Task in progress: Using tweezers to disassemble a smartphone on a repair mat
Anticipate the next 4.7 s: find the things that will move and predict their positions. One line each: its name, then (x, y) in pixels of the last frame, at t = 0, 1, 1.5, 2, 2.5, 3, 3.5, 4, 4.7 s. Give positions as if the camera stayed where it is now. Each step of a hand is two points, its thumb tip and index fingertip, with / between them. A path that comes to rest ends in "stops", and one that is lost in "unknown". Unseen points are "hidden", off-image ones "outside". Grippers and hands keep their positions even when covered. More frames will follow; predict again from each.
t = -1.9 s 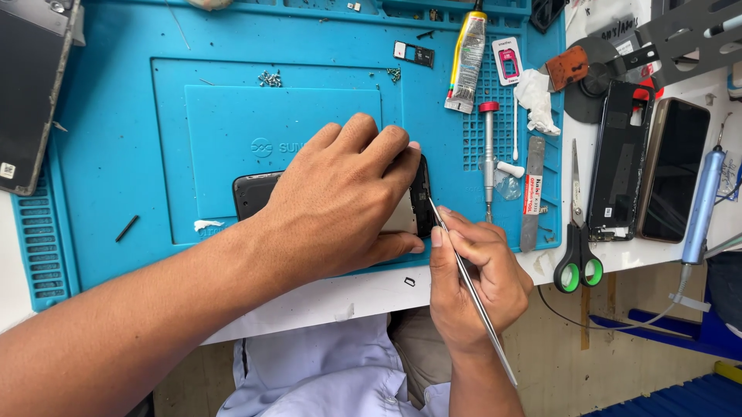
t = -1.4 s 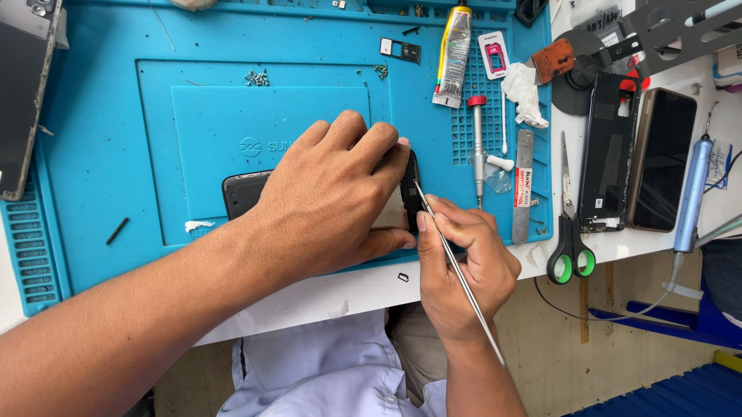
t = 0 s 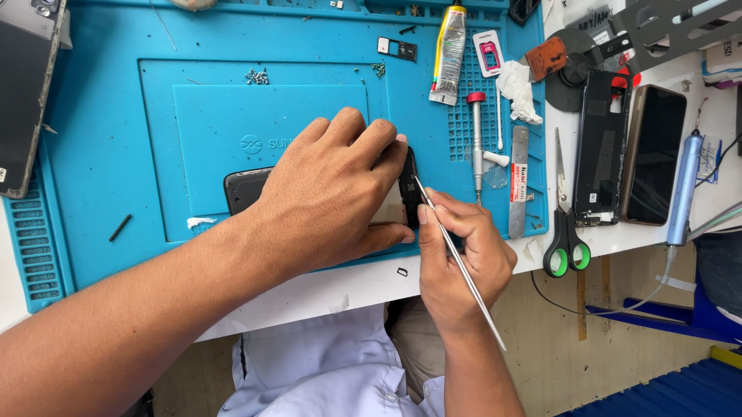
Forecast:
left hand: (404, 237)/(393, 143) (397, 174)/(410, 177) (402, 167)/(409, 168) (409, 148)/(409, 146) (401, 143)/(412, 146) (387, 179)/(401, 136) (387, 193)/(358, 203) (392, 224)/(386, 225) (396, 244)/(389, 150)
right hand: (426, 209)/(436, 217) (441, 231)/(450, 226) (439, 236)/(452, 233) (437, 220)/(441, 214) (432, 207)/(439, 208) stops

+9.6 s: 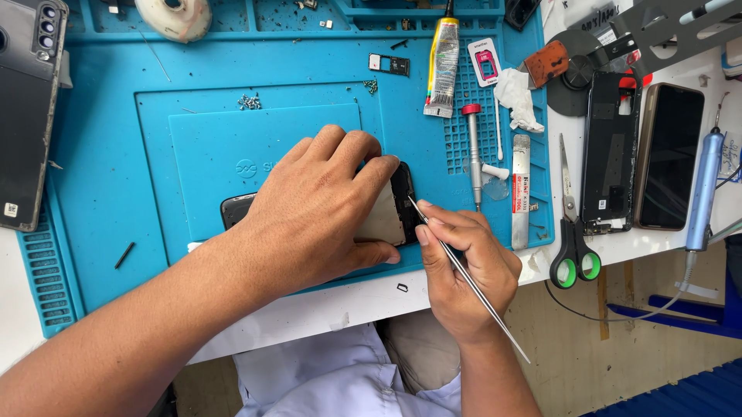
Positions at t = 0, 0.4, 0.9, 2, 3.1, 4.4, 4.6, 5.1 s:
left hand: (393, 260)/(390, 164) (393, 262)/(390, 164) (392, 260)/(390, 164) (394, 263)/(391, 163) (393, 263)/(390, 163) (408, 248)/(396, 167) stops
right hand: (422, 229)/(428, 228) (427, 227)/(435, 224) (423, 224)/(430, 225) (420, 221)/(427, 218) (420, 221)/(427, 221) (430, 228)/(437, 223) (428, 224)/(434, 220) (424, 216)/(429, 213)

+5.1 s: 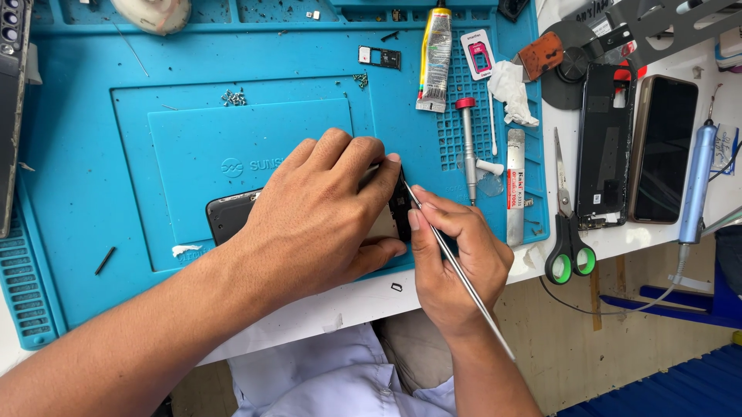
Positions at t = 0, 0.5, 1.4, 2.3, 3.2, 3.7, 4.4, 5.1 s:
right hand: (416, 213)/(421, 210) (416, 222)/(422, 219) (421, 224)/(427, 220) (427, 225)/(434, 220) (419, 213)/(426, 208) (417, 216)/(423, 214) stops

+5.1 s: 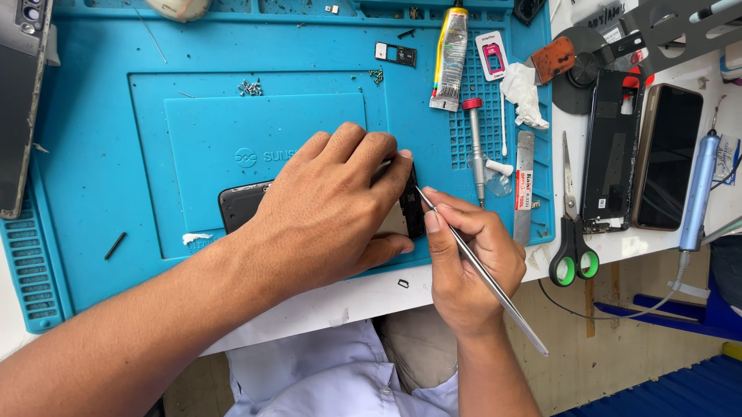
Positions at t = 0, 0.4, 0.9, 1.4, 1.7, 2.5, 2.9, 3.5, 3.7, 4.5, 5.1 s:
right hand: (433, 215)/(438, 213) (425, 208)/(432, 207) (434, 218)/(442, 215) (432, 216)/(438, 219) (421, 205)/(428, 208) (426, 207)/(432, 206) (421, 199)/(429, 199) (424, 206)/(430, 205) (422, 205)/(431, 205) (418, 205)/(429, 205) (427, 200)/(438, 201)

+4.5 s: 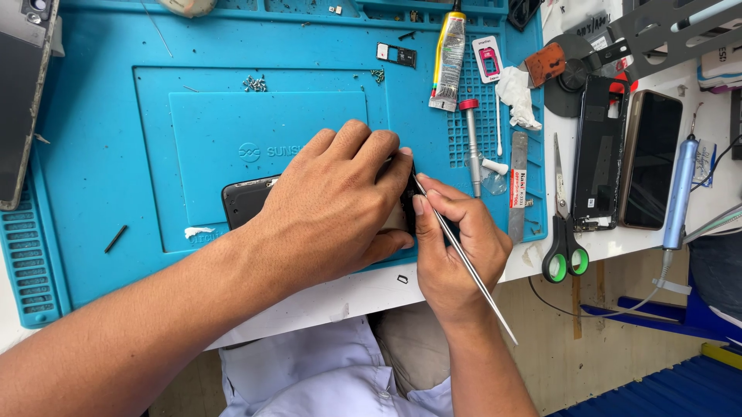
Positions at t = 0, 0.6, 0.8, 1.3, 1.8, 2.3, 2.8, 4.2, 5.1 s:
left hand: (406, 243)/(398, 158) (407, 246)/(399, 156) (406, 247)/(400, 155) (409, 246)/(401, 153) (407, 246)/(401, 153) (408, 244)/(398, 154) (406, 246)/(398, 156) (407, 245)/(399, 155) (408, 166)/(398, 180)
right hand: (419, 200)/(429, 200) (428, 195)/(438, 197) (428, 197)/(436, 200) (421, 196)/(432, 198) (426, 200)/(436, 198) (424, 192)/(431, 195) (426, 197)/(434, 198) (421, 191)/(428, 190) (438, 203)/(445, 195)

